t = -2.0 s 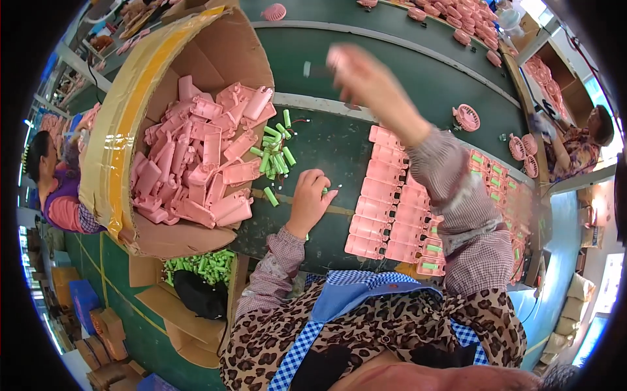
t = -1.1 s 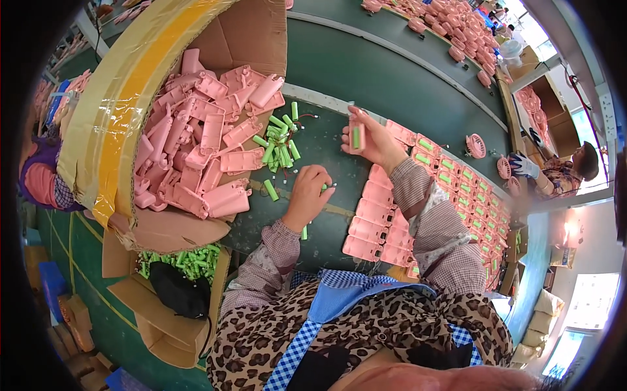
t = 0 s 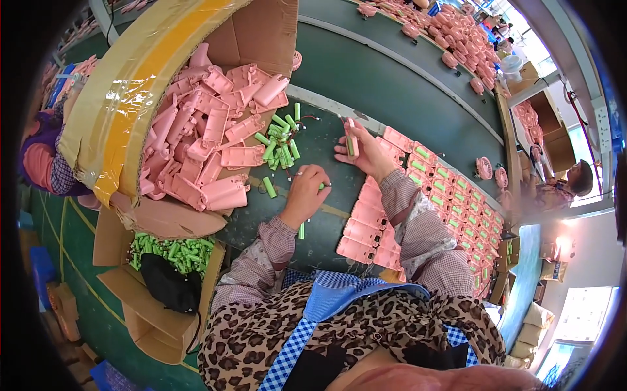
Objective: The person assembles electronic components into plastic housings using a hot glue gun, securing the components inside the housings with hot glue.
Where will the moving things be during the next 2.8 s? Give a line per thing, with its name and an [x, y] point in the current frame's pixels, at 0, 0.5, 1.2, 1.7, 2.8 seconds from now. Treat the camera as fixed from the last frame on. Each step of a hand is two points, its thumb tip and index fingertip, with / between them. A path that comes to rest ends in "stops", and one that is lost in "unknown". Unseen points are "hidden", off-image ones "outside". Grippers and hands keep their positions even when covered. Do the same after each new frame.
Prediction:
pink plastic housing with green battery: [351, 140] [330, 133] [351, 154] [352, 170] [355, 174]
left hand: [328, 190]/[326, 184] [330, 190]/[328, 185] [334, 186]/[331, 173] [347, 186]/[344, 177] [347, 183]/[348, 174]
right hand: [349, 127]/[345, 122] [343, 138]/[338, 117] [360, 155]/[346, 136] [357, 191]/[355, 143] [350, 193]/[354, 153]

